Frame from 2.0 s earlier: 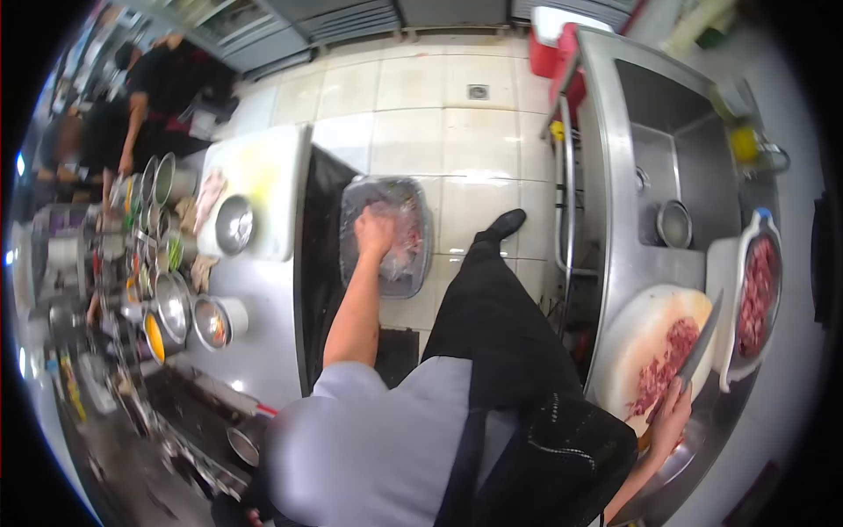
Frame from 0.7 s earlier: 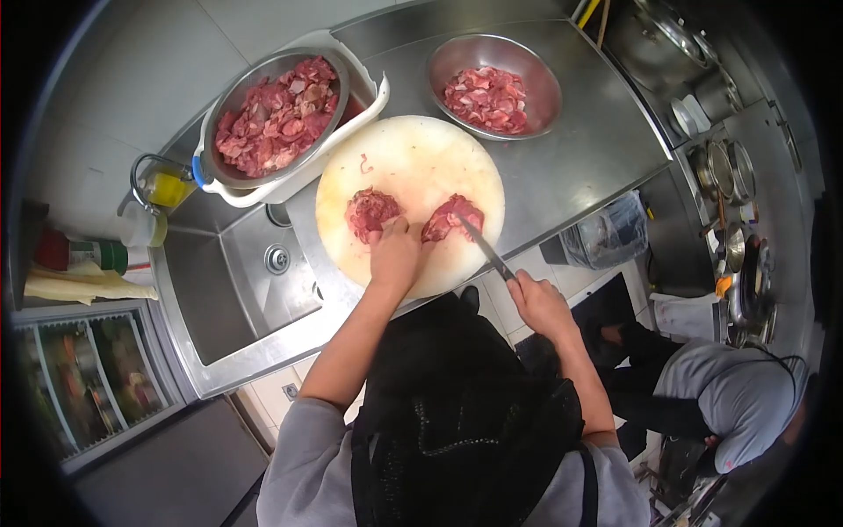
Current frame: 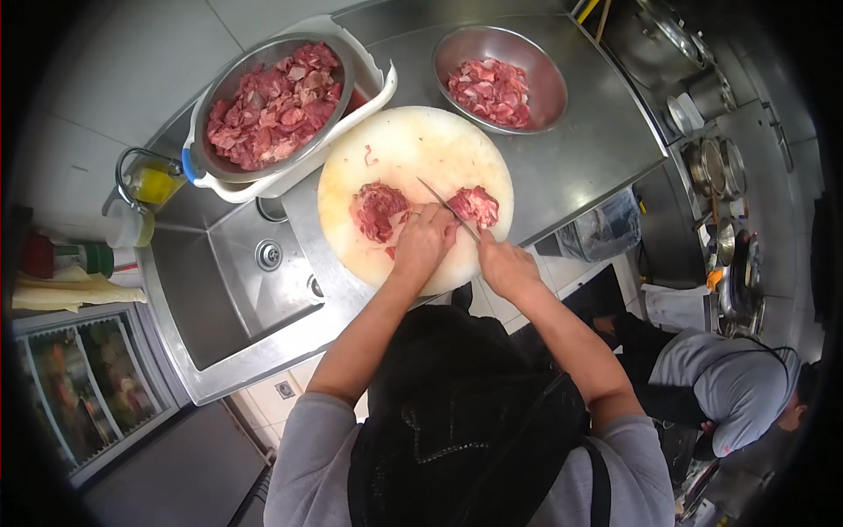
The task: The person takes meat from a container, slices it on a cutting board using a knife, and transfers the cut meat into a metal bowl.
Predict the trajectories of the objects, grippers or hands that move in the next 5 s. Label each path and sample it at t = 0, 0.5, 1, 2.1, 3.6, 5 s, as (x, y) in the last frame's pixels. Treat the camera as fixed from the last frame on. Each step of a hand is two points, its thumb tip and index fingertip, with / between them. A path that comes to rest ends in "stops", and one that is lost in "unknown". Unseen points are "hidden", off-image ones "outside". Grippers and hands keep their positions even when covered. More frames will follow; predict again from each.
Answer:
kitchen knife with yellow handle: (468, 228) (494, 246) (472, 265) (483, 257) (582, 242) (550, 238)
portion of raw red meat: (468, 209) (447, 222) (447, 222) (467, 210) hidden hidden
clump of raw meat pieces: (379, 211) (379, 211) (379, 211) (379, 211) (379, 211) (413, 212)
left hand: (451, 227)/(447, 223) (411, 263)/(402, 240) (420, 250)/(413, 234) (417, 234)/(410, 220) (504, 156)/(507, 144) (386, 209)/(374, 182)
right hand: (488, 251)/(491, 249) (515, 272)/(525, 271) (490, 287)/(501, 287) (509, 285)/(519, 283) (584, 263)/(584, 267) (556, 259)/(560, 264)

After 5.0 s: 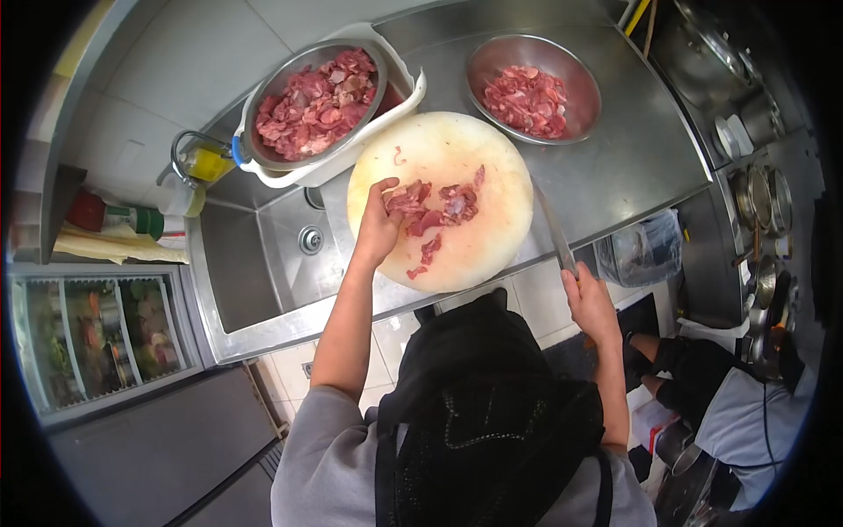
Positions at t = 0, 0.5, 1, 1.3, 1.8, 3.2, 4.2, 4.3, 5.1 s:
kitchen knife with yellow handle: (562, 250) (570, 256) (568, 254) (577, 259) (565, 243) (562, 251) (510, 252) (522, 239) (518, 247)
clump of raw meat pieces: (429, 211) (436, 211) (436, 210) (448, 209) (456, 203) (471, 210) (458, 228) stops
left hand: (405, 205)/(396, 180) (391, 226)/(396, 203) (411, 202)/(406, 194) (454, 128)/(448, 121) (461, 220)/(456, 204) (493, 221)/(479, 190) (445, 260)/(443, 256) (448, 254)/(444, 247) (451, 243)/(439, 216)
right hand: (565, 273)/(572, 279) (572, 285)/(576, 290) (571, 280)/(576, 287) (581, 284)/(585, 291) (573, 273)/(581, 279) (566, 274)/(570, 283) (527, 279)/(540, 281) (536, 272)/(547, 275) (536, 280)/(546, 282)

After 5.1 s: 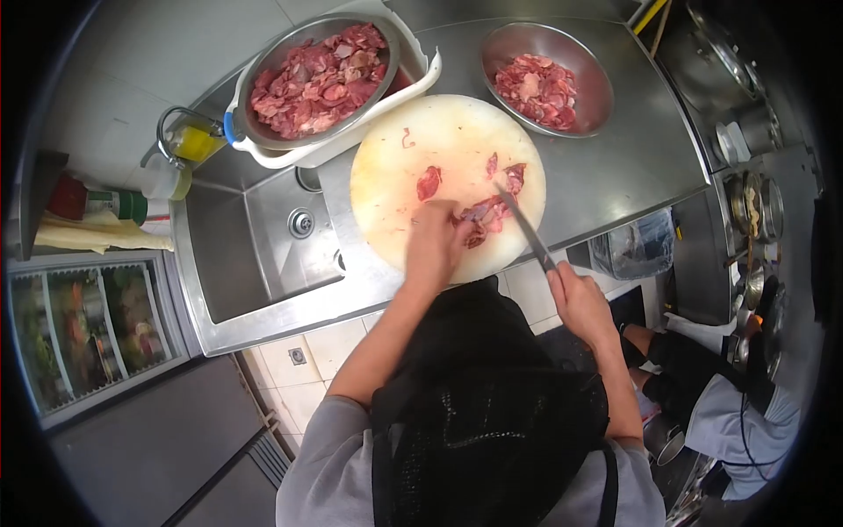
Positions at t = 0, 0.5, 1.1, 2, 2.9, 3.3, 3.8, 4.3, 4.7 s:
kitchen knife with yellow handle: (533, 240) (508, 245) (542, 217) (504, 241) (647, 191) (620, 234) (565, 240) (565, 218) (590, 239)
clump of raw meat pieces: (479, 216) (470, 206) (499, 203) (488, 214) (571, 72) hidden hidden hidden hidden
handful of raw meat strips: hidden hidden hidden hidden hidden (299, 58) (301, 58) (444, 168) (455, 196)
left hand: (465, 233)/(454, 204) (416, 173)/(412, 168) (497, 193)/(465, 147) (499, 216)/(474, 189) (564, 50)/(558, 46) (325, 58)/(294, 33) (317, 58)/(315, 43) (460, 153)/(454, 135) (450, 194)/(447, 160)
right hand: (552, 275)/(559, 276) (532, 274)/(540, 275) (556, 244)/(557, 242) (513, 262)/(518, 272) (650, 211)/(644, 218) (620, 252)/(620, 268) (563, 264)/(564, 282) (566, 251)/(571, 267) (589, 262)/(589, 275)

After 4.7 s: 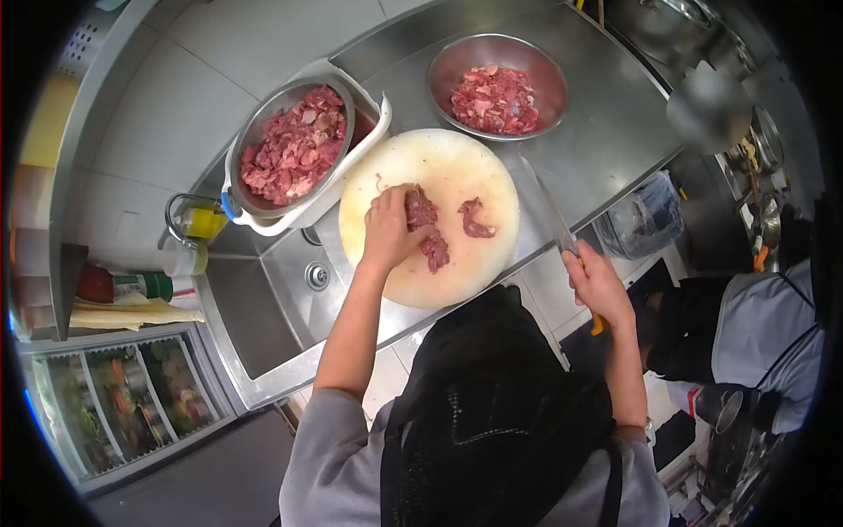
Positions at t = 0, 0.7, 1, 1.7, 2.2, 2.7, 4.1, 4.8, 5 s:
kitchen knife with yellow handle: (562, 231) (566, 226) (551, 222) (498, 252) (522, 231) (500, 239) (470, 206) (539, 207) (539, 215)
handful of raw meat strips: (427, 224) (433, 222) (426, 220) (432, 230) (440, 231) (441, 232) (451, 203) stops
raw meat scrap: hidden hidden hidden hidden hidden hidden (350, 259) (415, 251) (406, 257)
left hand: (422, 224)/(411, 194) (432, 208)/(420, 198) (431, 219)/(421, 183) (436, 249)/(426, 237) (445, 262)/(434, 232) (436, 265)/(422, 237) (359, 273)/(330, 265) (377, 252)/(404, 228) (364, 252)/(393, 255)
right hand: (565, 254)/(572, 266) (572, 252)/(577, 259) (560, 247)/(568, 255) (521, 273)/(530, 272) (537, 262)/(547, 262) (522, 266)/(532, 265) (492, 224)/(507, 226) (549, 228)/(560, 236) (547, 234)/(555, 240)

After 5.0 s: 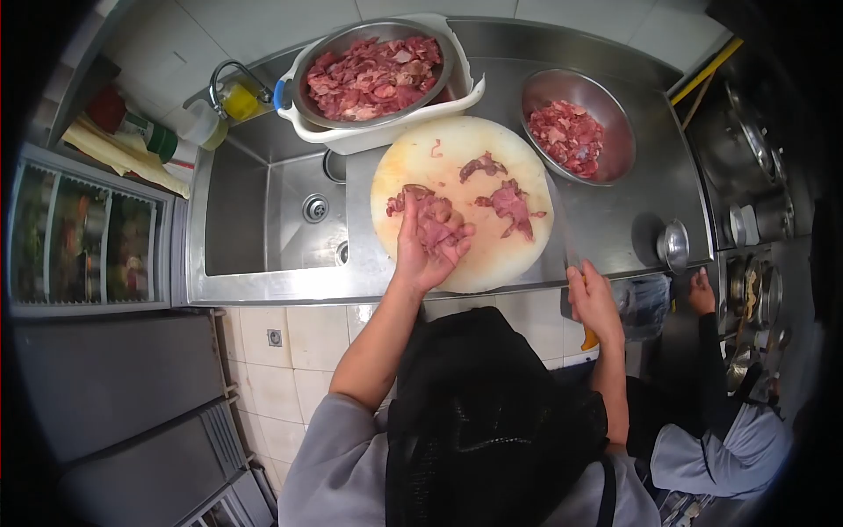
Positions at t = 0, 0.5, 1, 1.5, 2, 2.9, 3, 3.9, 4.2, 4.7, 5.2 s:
kitchen knife with yellow handle: (570, 250) (576, 251) (584, 264) (594, 266) (590, 266) (468, 198) (431, 203) (545, 198) (571, 237) (556, 247) (574, 236)
handful of raw meat strips: (494, 202) (494, 202) (503, 201) (455, 220) (465, 214) (456, 211) (456, 211) (456, 211) (456, 211) (476, 207) hidden
raw meat scrap: (439, 224) (444, 217) (430, 219) (437, 227) (458, 219) (338, 493) (368, 517) hidden hidden hidden hidden
left hand: (402, 200)/(435, 215) (416, 181)/(470, 175) (523, 192)/(520, 184) (439, 214)/(441, 208) (466, 219)/(469, 214) (313, 502)/(320, 496) outside/(355, 521) outside (379, 239)/(366, 242) (468, 192)/(467, 175) (339, 293)/(337, 289)
right hand: (571, 269)/(572, 278) (574, 275)/(579, 289) (585, 284)/(588, 297) (594, 286)/(593, 299) (589, 284)/(588, 295) (485, 218)/(490, 221) (461, 221)/(469, 223) (560, 225)/(568, 238) (581, 259)/(590, 269) (569, 284)/(577, 295) (580, 256)/(589, 272)

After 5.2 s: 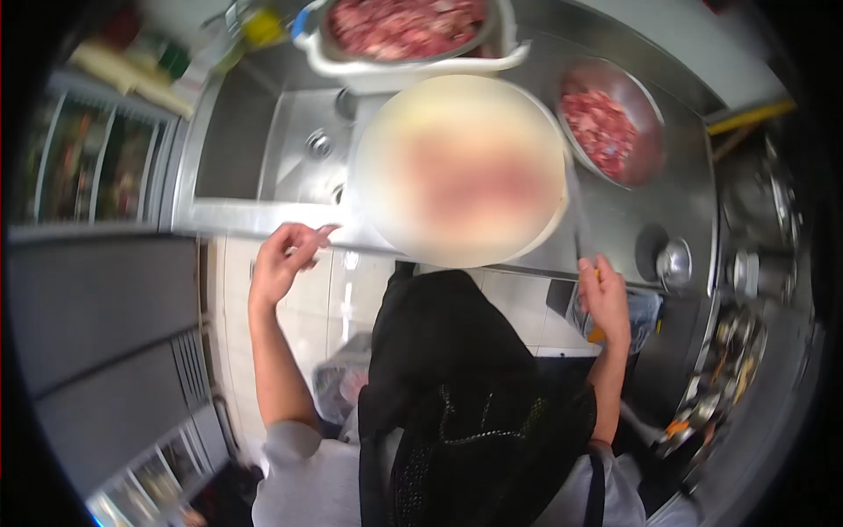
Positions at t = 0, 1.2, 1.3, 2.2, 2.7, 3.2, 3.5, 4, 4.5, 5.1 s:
kitchen knife with yellow handle: (581, 237) (500, 239) (493, 234) (552, 267) (560, 215) (522, 202) (643, 152) (641, 264) (625, 251) (592, 249)
handful of raw meat strips: hidden (489, 184) (491, 182) (499, 178) (528, 186) (506, 155) (632, 91) hidden hidden hidden
handful of raw meat chunks: hidden hidden hidden hidden hidden hidden hidden hidden (431, 15) outside
left hand: (315, 241)/(314, 236) (456, 205)/(454, 189) (462, 204)/(460, 190) (452, 151)/(445, 126) (537, 215)/(529, 155) (526, 150)/(521, 144) (644, 76)/(640, 65) (511, 145)/(516, 140) (456, 35)/(449, 3) (455, 1)/outside
right hand: (582, 260)/(587, 279) (515, 269)/(526, 274) (507, 271)/(517, 275) (555, 310)/(562, 317) (558, 256)/(563, 254) (518, 228)/(522, 234) (638, 178)/(637, 182) (635, 287)/(629, 295) (615, 270)/(611, 284) (580, 268)/(575, 282)

